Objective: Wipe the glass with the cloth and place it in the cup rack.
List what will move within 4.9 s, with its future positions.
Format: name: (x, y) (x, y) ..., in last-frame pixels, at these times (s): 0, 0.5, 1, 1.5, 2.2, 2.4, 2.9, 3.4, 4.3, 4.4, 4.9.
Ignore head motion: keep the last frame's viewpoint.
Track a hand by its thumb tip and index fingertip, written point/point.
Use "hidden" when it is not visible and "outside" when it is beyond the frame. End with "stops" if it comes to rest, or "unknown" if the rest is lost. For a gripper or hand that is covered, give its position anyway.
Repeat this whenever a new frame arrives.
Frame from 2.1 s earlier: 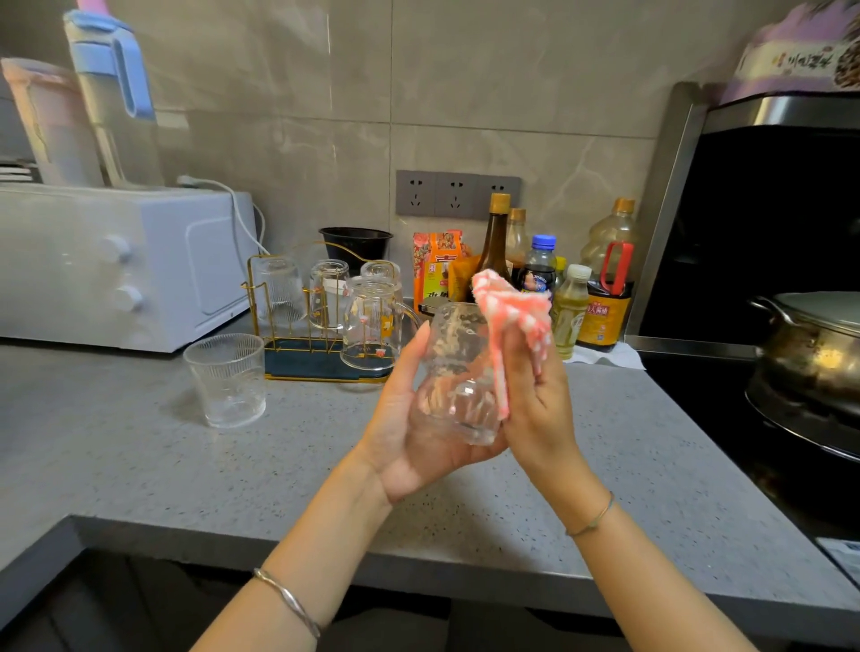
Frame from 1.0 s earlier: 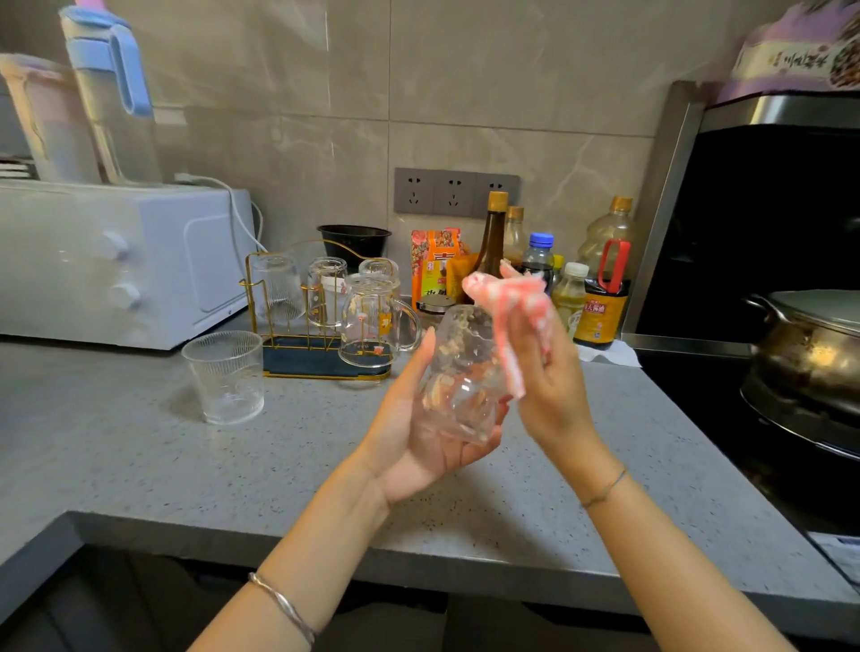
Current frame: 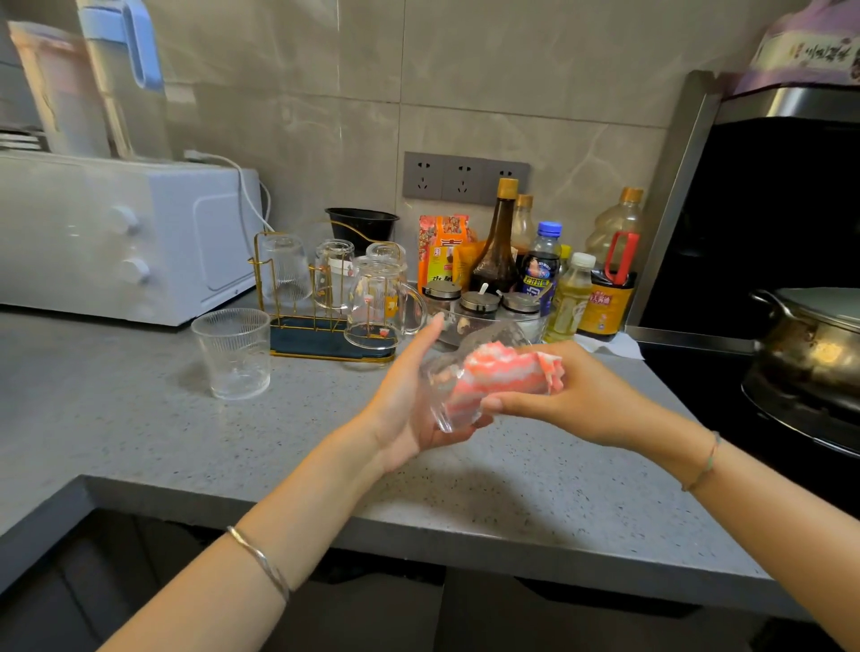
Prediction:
curvy clear glass: (484, 379) (500, 381) (494, 381) (501, 389) (501, 375) (498, 384) (503, 376) (499, 391) (501, 382) (502, 381) (481, 396)
pink and white striped cloth: (500, 374) (511, 373) (510, 376) (503, 382) (510, 371) (499, 383) (510, 367) (499, 395) (509, 382) (511, 375) (513, 366)
left hand: (456, 318)/(486, 367) (482, 347)/(479, 342) (478, 339)/(470, 356) (458, 323)/(477, 356) (468, 344)/(476, 331) (446, 329)/(474, 362) (466, 349)/(478, 322) (470, 382)/(464, 348) (487, 384)/(478, 335) (470, 335)/(483, 340) (469, 346)/(506, 388)
right hand: (482, 402)/(472, 382) (478, 407)/(468, 374) (470, 407)/(455, 371) (471, 416)/(462, 380) (476, 407)/(465, 371) (467, 421)/(453, 376) (484, 379)/(471, 368) (484, 372)/(468, 380) (487, 368)/(469, 372) (496, 372)/(478, 362) (500, 344)/(483, 355)

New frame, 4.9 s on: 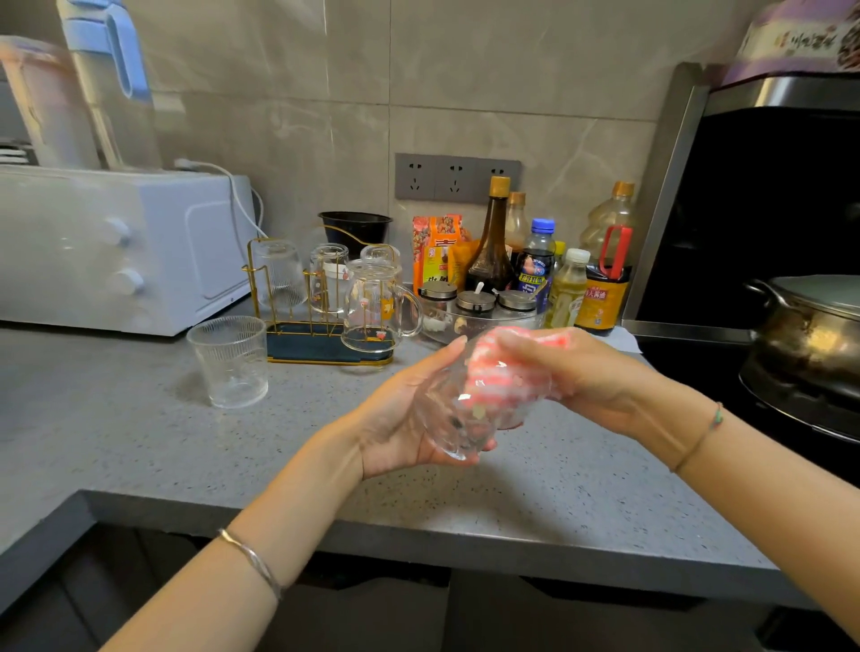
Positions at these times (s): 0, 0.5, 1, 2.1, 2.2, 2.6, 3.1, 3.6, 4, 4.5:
curvy clear glass: (478, 397) (450, 373) (448, 335) (450, 333) (447, 340) (461, 380) (435, 443) (446, 403) (448, 402) (464, 373)
pink and white striped cloth: (509, 366) (483, 324) (443, 365) (492, 294) (529, 294) (485, 331) (467, 411) (495, 376) (488, 373) (506, 352)
left hand: (465, 347)/(503, 388) (441, 312)/(488, 347) (425, 286)/(491, 329) (450, 285)/(487, 316) (448, 300)/(476, 325) (458, 361)/(472, 356) (441, 428)/(463, 413) (502, 457)/(418, 350) (432, 402)/(468, 422) (519, 438)/(442, 367)
right hand: (495, 343)/(479, 355) (468, 340)/(449, 306) (438, 377)/(433, 315) (479, 297)/(463, 268) (541, 256)/(502, 266) (489, 301)/(458, 323) (463, 361)/(455, 424) (475, 324)/(475, 385) (479, 321)/(466, 376) (506, 288)/(486, 353)

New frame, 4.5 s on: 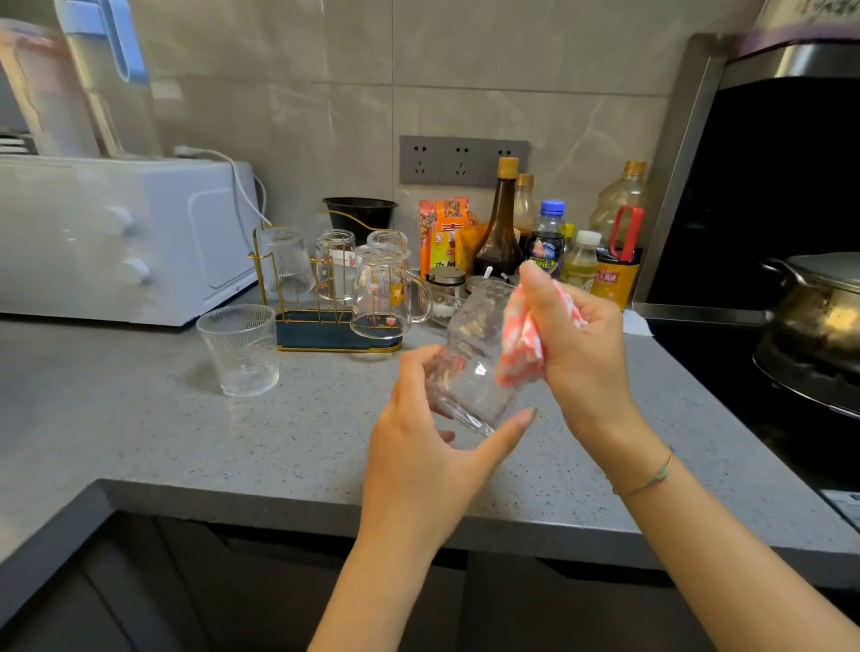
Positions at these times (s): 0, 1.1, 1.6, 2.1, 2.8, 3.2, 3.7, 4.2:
curvy clear glass: (484, 356) (461, 363) (485, 369) (486, 350) (478, 352) (443, 353) (404, 383) (387, 350)
pink and white striped cloth: (527, 333) (503, 337) (520, 342) (532, 332) (527, 328) (533, 301) (478, 426) hidden
left hand: (542, 421)/(461, 350) (472, 376)/(448, 362) (434, 341)/(474, 358) (456, 321)/(524, 368) (510, 369)/(495, 341) (430, 335)/(481, 356) (376, 367)/(420, 385) (364, 326)/(424, 351)
right hand: (527, 268)/(505, 336) (501, 277)/(490, 338) (508, 282)/(497, 341) (533, 269)/(512, 332) (523, 266)/(507, 326) (558, 256)/(520, 309) (455, 418)/(448, 396) (374, 404)/(380, 302)

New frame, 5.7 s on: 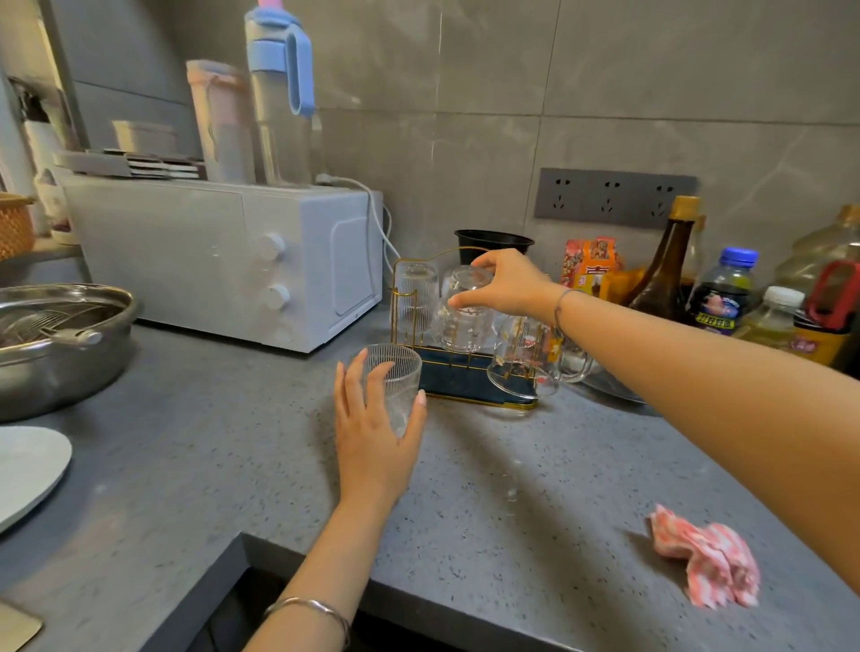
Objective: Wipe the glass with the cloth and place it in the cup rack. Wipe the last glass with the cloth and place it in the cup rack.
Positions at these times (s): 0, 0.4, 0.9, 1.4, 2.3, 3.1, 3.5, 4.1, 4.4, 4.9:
curvy clear glass: (461, 309) (467, 324) (461, 330) stops
pink and white striped cloth: (707, 557) (707, 557) (707, 557) (707, 557) (774, 544) (827, 516) (777, 524) (830, 542) (796, 513) (798, 522)
ribbed clear glass: (391, 386) (391, 386) (391, 386) (400, 385) (642, 485) (689, 559) stops
left hand: (421, 393)/(389, 360) (420, 392)/(391, 365) (419, 391)/(390, 367) (430, 399)/(397, 394) (659, 491)/(615, 475) (842, 484)/(810, 478) (743, 439)/(737, 428) (842, 485)/(805, 460) (791, 463)/(820, 455) (791, 457)/(769, 445)
right hand: (445, 303)/(470, 264) (444, 315)/(466, 276) (443, 310)/(467, 284) (517, 366)/(513, 326) (767, 513)/(758, 526) outside/(788, 457) (836, 484)/(795, 468) outside (837, 486)/(849, 463) (856, 483)/outside

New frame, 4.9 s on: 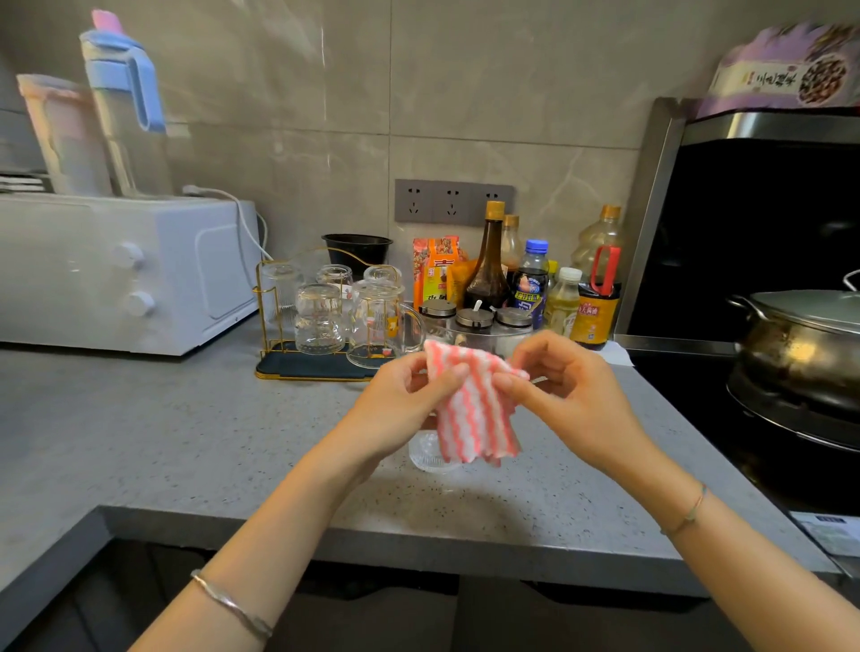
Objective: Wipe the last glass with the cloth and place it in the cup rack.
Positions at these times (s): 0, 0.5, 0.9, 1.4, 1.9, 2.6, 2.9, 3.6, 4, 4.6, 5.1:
pink and white striped cloth: (473, 401) (509, 386) (558, 405) (548, 406) (541, 401) (540, 381) (516, 382) (494, 383) (522, 388) (552, 393) (475, 332)
ribbed clear glass: (431, 449) (431, 449) (431, 449) (431, 449) (431, 449) (431, 449) (431, 449) (431, 449) (431, 449) (439, 398) (451, 322)
left hand: (469, 362)/(473, 361) (493, 379)/(510, 355) (547, 334)/(566, 343) (525, 374)/(507, 337) (529, 385)/(528, 337) (520, 336)/(510, 346) (519, 353)/(511, 335) (480, 337)/(480, 333) (478, 368)/(427, 323) (466, 406)/(426, 386) (432, 301)/(482, 329)
right hand: (493, 370)/(502, 372) (553, 315)/(531, 319) (587, 312)/(547, 333) (574, 376)/(586, 337) (568, 386)/(562, 344) (574, 338)/(557, 352) (551, 357)/(555, 363) (520, 386)/(507, 362) (522, 373)/(504, 376) (575, 365)/(551, 357) (472, 352)/(467, 305)

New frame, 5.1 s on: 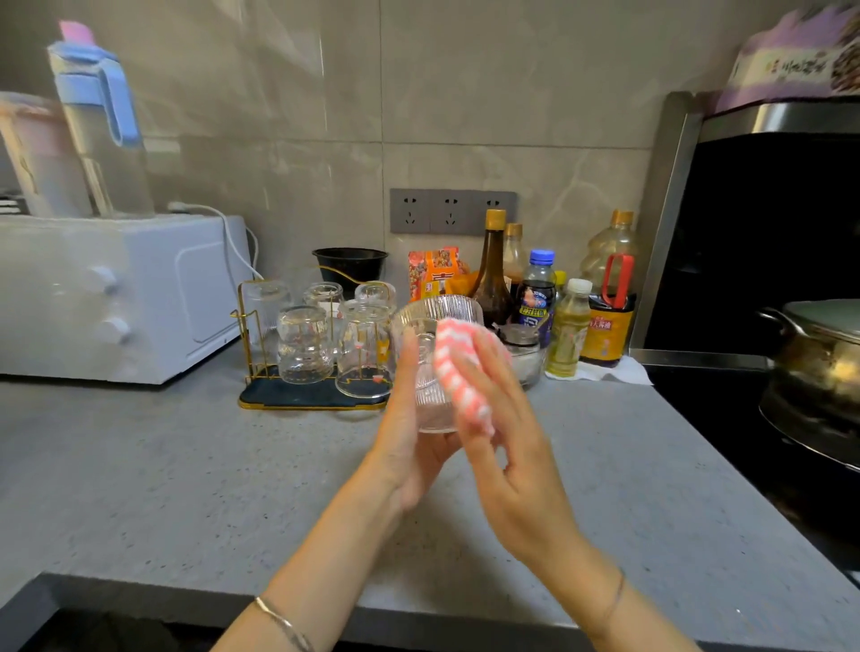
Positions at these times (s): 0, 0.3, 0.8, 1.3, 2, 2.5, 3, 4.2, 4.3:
pink and white striped cloth: (464, 374) (462, 386) (467, 355) (482, 302) (476, 318) (447, 336) (450, 352) (466, 327) (472, 303)
ribbed clear glass: (434, 363) (441, 340) (442, 352) (449, 370) (423, 362) (412, 336) (405, 346) (406, 360) (420, 368)
left hand: (416, 332)/(478, 359) (417, 329)/(493, 356) (418, 325)/(477, 336) (423, 329)/(486, 340) (424, 332)/(468, 332) (393, 317)/(456, 319) (416, 328)/(473, 330) (418, 338)/(466, 337) (415, 342)/(468, 345)
right hand: (462, 397)/(456, 339) (450, 413)/(435, 368) (458, 384)/(442, 325) (486, 321)/(482, 254) (458, 346)/(458, 286) (429, 368)/(424, 303) (444, 385)/(440, 319) (455, 357)/(446, 294) (470, 330)/(462, 270)

